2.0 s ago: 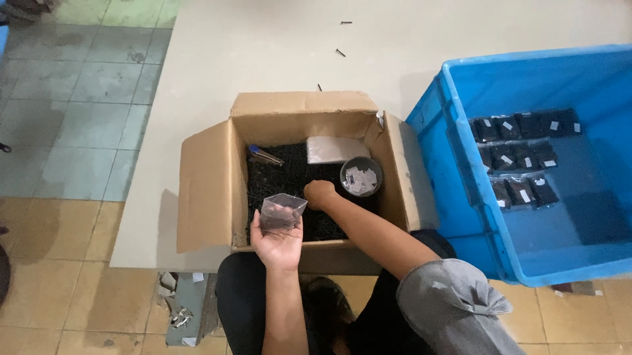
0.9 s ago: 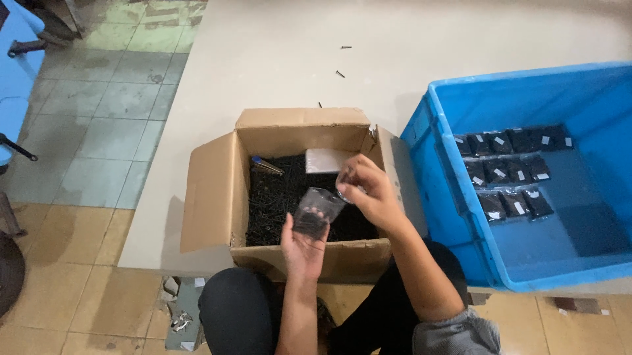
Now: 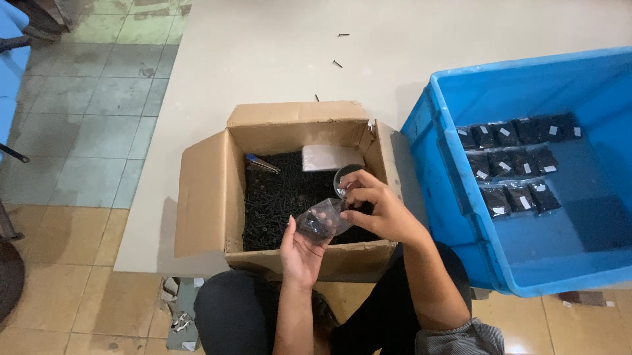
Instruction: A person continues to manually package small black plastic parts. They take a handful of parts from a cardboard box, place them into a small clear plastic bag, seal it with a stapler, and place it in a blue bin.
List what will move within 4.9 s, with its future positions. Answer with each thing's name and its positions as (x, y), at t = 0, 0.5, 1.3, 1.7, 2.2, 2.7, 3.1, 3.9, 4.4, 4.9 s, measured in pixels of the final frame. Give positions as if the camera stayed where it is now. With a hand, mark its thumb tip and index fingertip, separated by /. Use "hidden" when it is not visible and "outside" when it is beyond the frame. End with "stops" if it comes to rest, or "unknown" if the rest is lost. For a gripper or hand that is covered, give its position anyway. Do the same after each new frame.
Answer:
small clear plastic bag of black screws: (322, 221) (326, 221) (330, 223) (326, 220) (308, 214) (282, 220) (277, 218) stops
left hand: (292, 215)/(312, 211) (295, 216)/(317, 213) (301, 218)/(320, 215) (297, 219)/(314, 213) (279, 224)/(295, 214) (257, 228)/(269, 219) (257, 226)/(266, 222) (252, 225)/(263, 218) stops
right hand: (341, 214)/(350, 211) (342, 204)/(354, 202) (348, 215)/(351, 215) (343, 202)/(347, 209) (346, 196)/(337, 194) (308, 182)/(309, 182) (322, 188)/(325, 185) (319, 181)/(322, 176) (322, 176)/(322, 179) (329, 168)/(329, 171)

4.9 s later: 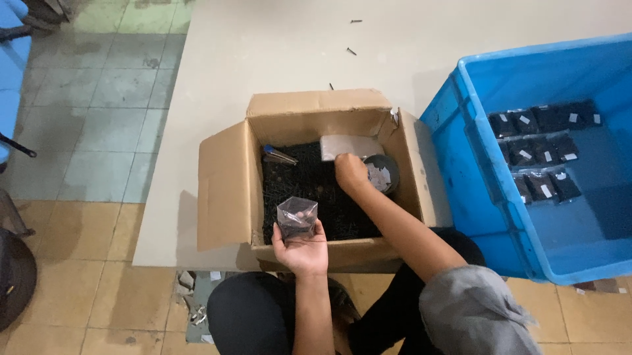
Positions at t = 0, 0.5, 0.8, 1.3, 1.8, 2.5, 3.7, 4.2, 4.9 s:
small clear plastic bag of black screws: (297, 218) (322, 222) (314, 228) (316, 226) (326, 226) (345, 239) (348, 244) (349, 242) (325, 212)
pinch of black screws: hidden (334, 203) (333, 217) (328, 204) (335, 207) (341, 215) (341, 220) (340, 223) (369, 197)
left hand: (273, 225)/(284, 217) (292, 217)/(315, 207) (287, 222)/(310, 205) (288, 221)/(313, 204) (296, 220)/(323, 202) (314, 223)/(337, 204) (314, 229)/(337, 202) (316, 226)/(336, 205) (297, 220)/(315, 209)
right hand: (345, 164)/(345, 168) (343, 205)/(338, 200) (335, 221)/(329, 216) (335, 217)/(325, 203) (338, 215)/(329, 212) (340, 220)/(340, 210) (338, 214)/(337, 212) (335, 221)/(336, 217) (365, 197)/(372, 197)

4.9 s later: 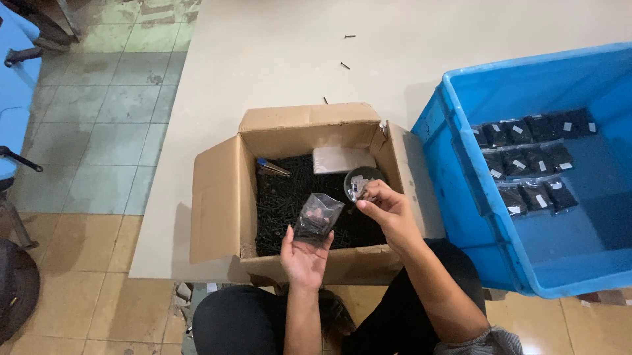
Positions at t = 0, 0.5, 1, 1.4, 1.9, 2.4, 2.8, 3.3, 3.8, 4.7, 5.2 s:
small clear plastic bag of black screws: (317, 218) (331, 230) (331, 233) (332, 227) (309, 224) (306, 219) (276, 235) (296, 225) (292, 220) (277, 219) (268, 219)
pinch of black screws: (357, 202) (349, 218) hidden hidden hidden hidden hidden hidden hidden hidden hidden
left hand: (289, 226)/(307, 215) (299, 225)/(324, 215) (305, 225)/(327, 218) (304, 221)/(326, 219) (281, 229)/(298, 217) (280, 224)/(294, 213) (253, 240)/(266, 230) (268, 230)/(282, 221) (268, 226)/(281, 214) (256, 228)/(268, 213) (248, 226)/(259, 221)
right hand: (353, 202)/(360, 202) (348, 224)/(351, 218) (341, 220)/(336, 227) (338, 236)/(336, 222) (357, 200)/(360, 201) (337, 199)/(340, 196) (325, 210)/(327, 207) (296, 206)/(298, 211) (304, 204)/(304, 209) (310, 203)/(310, 205) (298, 184)/(297, 180)

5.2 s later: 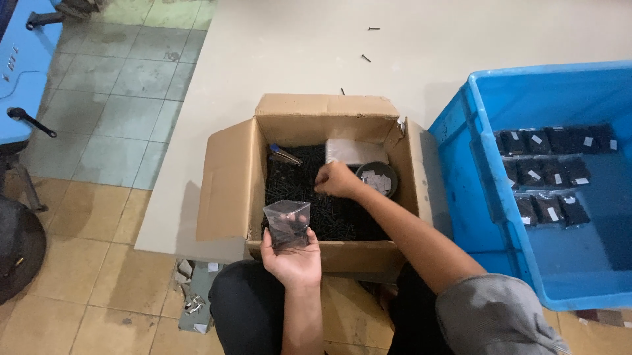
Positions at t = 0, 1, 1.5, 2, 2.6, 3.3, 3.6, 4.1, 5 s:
small clear plastic bag of black screws: (287, 223) (345, 223) (356, 233) (351, 221) (310, 217) (316, 221) (316, 220) (316, 222) (309, 221)
pinch of black screws: (318, 184) (377, 195) (382, 219) hidden hidden hidden hidden hidden hidden
left hand: (266, 229)/(278, 225) (316, 220)/(336, 214) (322, 226)/(341, 222) (324, 220)/(344, 211) (279, 224)/(300, 210) (289, 225)/(307, 211) (289, 224)/(306, 211) (290, 225)/(307, 212) (285, 226)/(301, 212)
right hand: (316, 186)/(316, 182) (377, 202)/(378, 198) (378, 232)/(382, 234) (378, 208)/(371, 217) (338, 174)/(340, 180) (338, 220)/(341, 221) (331, 217)/(342, 216) (326, 217)/(333, 221) (324, 209)/(332, 214)

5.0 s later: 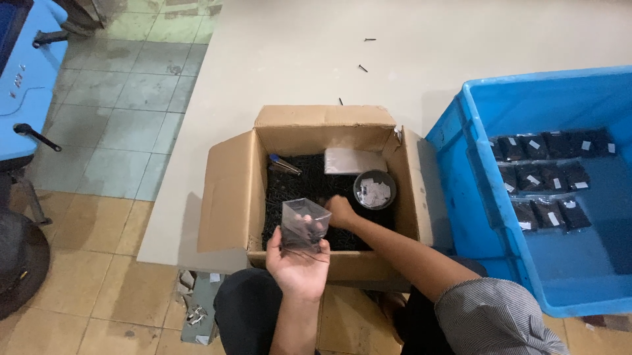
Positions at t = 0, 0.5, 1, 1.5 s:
small clear plastic bag of black screws: (303, 225) (299, 220) (340, 238) (338, 233)
pinch of black screws: hidden (340, 180) (348, 197) (343, 202)
left hand: (280, 230)/(295, 216) (276, 227)/(292, 207) (310, 230)/(330, 225) (307, 229)/(323, 226)
right hand: (321, 214)/(329, 219) (337, 188)/(342, 190) (345, 204)/(348, 203) (341, 210)/(344, 211)

